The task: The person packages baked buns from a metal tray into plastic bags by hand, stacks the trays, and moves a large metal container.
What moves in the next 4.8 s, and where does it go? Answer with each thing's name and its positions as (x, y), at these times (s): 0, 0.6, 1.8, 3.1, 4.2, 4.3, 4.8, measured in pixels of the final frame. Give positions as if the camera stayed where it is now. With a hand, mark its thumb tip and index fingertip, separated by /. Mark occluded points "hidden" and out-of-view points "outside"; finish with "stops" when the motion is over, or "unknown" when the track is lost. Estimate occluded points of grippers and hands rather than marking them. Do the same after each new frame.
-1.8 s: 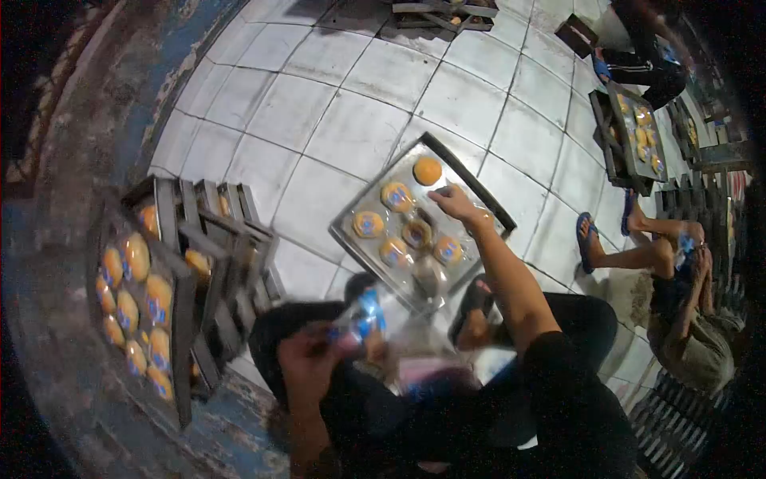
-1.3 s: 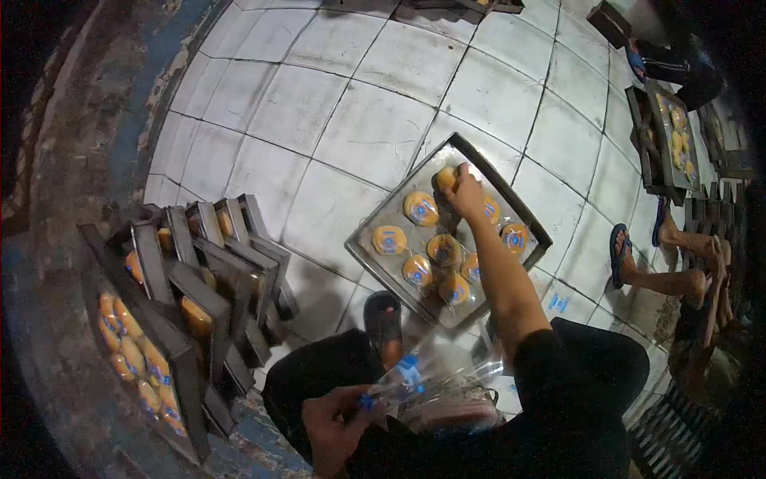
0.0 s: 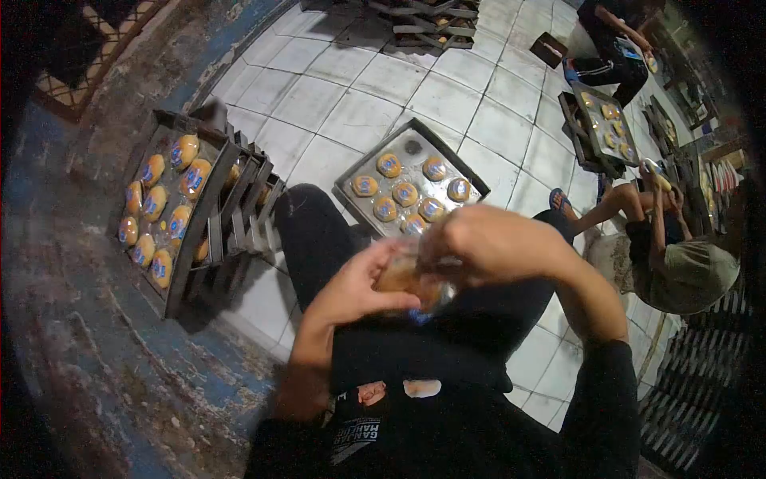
round golden bun: (407, 280) (364, 210) (305, 235) (357, 281) (174, 83) stops
clear plastic bag with blue label: (415, 278) (373, 217) (318, 231) (361, 282) (174, 83) stops
left hand: (413, 307)/(415, 245) (315, 211)/(334, 181) (246, 252)/(281, 215) (327, 300)/(325, 311) (324, 276)/(306, 276) (324, 269)/(307, 268) (322, 284)/(301, 280)
right hand: (436, 283)/(437, 267) (375, 302)/(365, 282) (327, 274)/(313, 257) (379, 275)/(387, 273) (441, 202)/(445, 193) (443, 220)/(445, 226) (440, 235)/(444, 236)

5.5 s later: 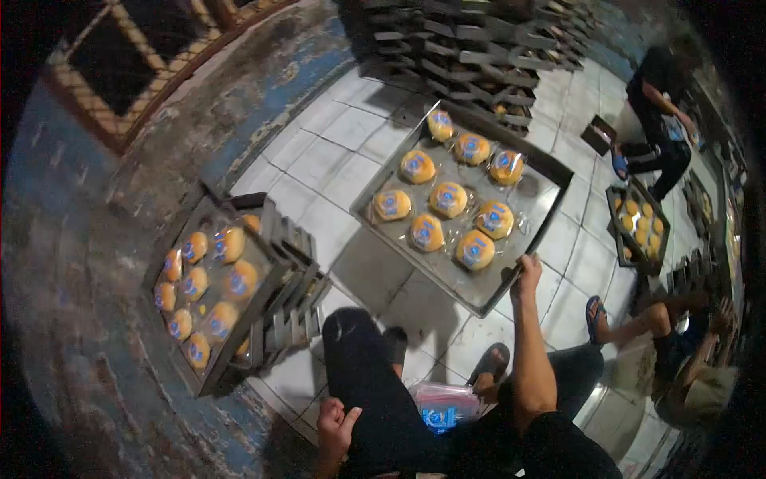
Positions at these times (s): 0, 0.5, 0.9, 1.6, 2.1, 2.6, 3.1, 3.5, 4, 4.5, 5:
metal baking tray of buns: (461, 204) (380, 157) (300, 204) (269, 234) (269, 234) (269, 234) (269, 234) (269, 234) (269, 234) hidden hidden
stack of plastic bags with blue labels: (443, 410) (443, 410) (443, 410) (443, 410) (443, 410) (523, 377) (538, 321) (557, 211) (650, 213) (642, 120) (618, 121)
left hand: (357, 408)/(339, 407) (451, 385)/(434, 386) (529, 354)/(511, 356) (282, 386)/(271, 379) (377, 379)/(359, 370) (521, 380)/(503, 364) (539, 357)/(537, 338) (556, 286)/(543, 268) (606, 143)/(589, 163) (606, 56)/(601, 61) (604, 74)/(600, 78)
right hand: (522, 256)/(522, 259) (509, 188)/(509, 197) (433, 200)/(430, 205) (407, 212)/(413, 195) (507, 285)/(498, 273) (547, 371)/(542, 356) (576, 308)/(568, 290) (580, 196)/(578, 194) (675, 183)/(673, 192) (653, 108)/(655, 113) (629, 114)/(628, 113)

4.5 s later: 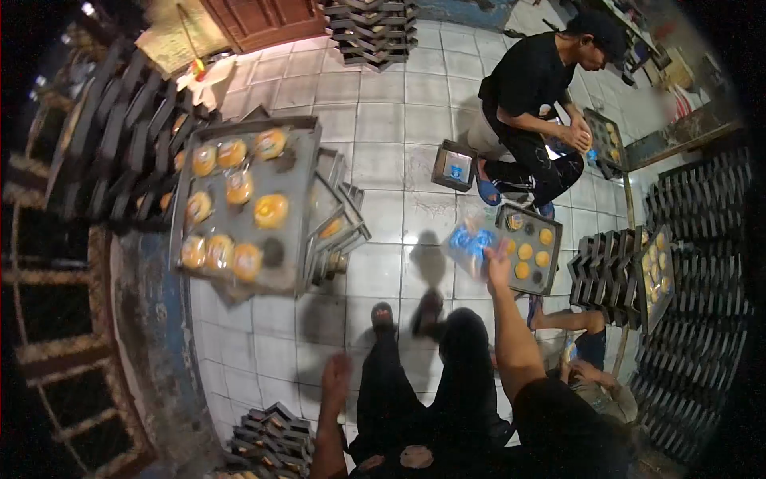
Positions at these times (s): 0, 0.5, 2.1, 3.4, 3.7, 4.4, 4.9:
stack of plastic bags with blue labels: (473, 245) (459, 161) hidden hidden hidden hidden hidden
large grey metal container: hidden hidden hidden (70, 87) (70, 87) (72, 108) (77, 109)
left hand: (342, 361)/(341, 355) (369, 290)/(365, 299) (217, 12)/(216, 22) (90, 37)/(84, 43) (67, 64)/(62, 73) (65, 88)/(66, 90) (75, 71)/(77, 69)
right hand: (486, 248)/(494, 240) (469, 152)/(469, 146) (312, 17)/(316, 18) (170, 26)/(173, 26) (91, 51)/(91, 55) (57, 112)/(53, 118) (51, 122)/(46, 128)

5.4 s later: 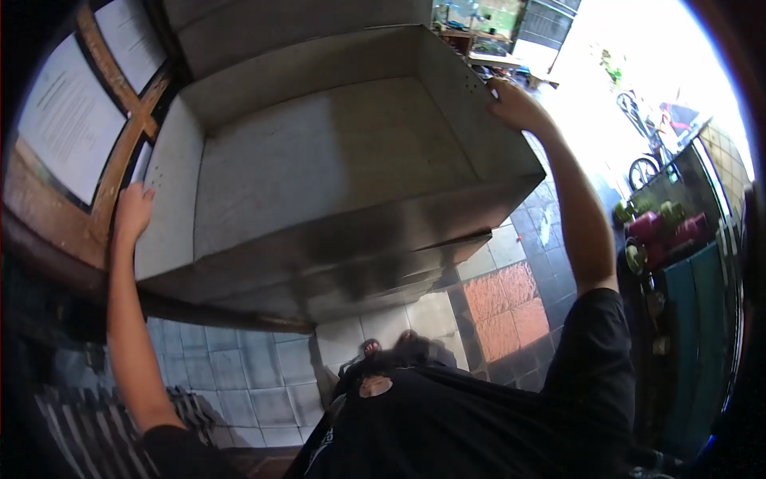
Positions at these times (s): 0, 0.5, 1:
large grey metal container: (335, 168) (360, 180) (502, 131)
left hand: (152, 192)/(143, 192) (150, 177)/(140, 176) (285, 370)/(286, 367)
right hand: (493, 104)/(491, 90) (526, 122)/(511, 116) (535, 218)/(532, 187)

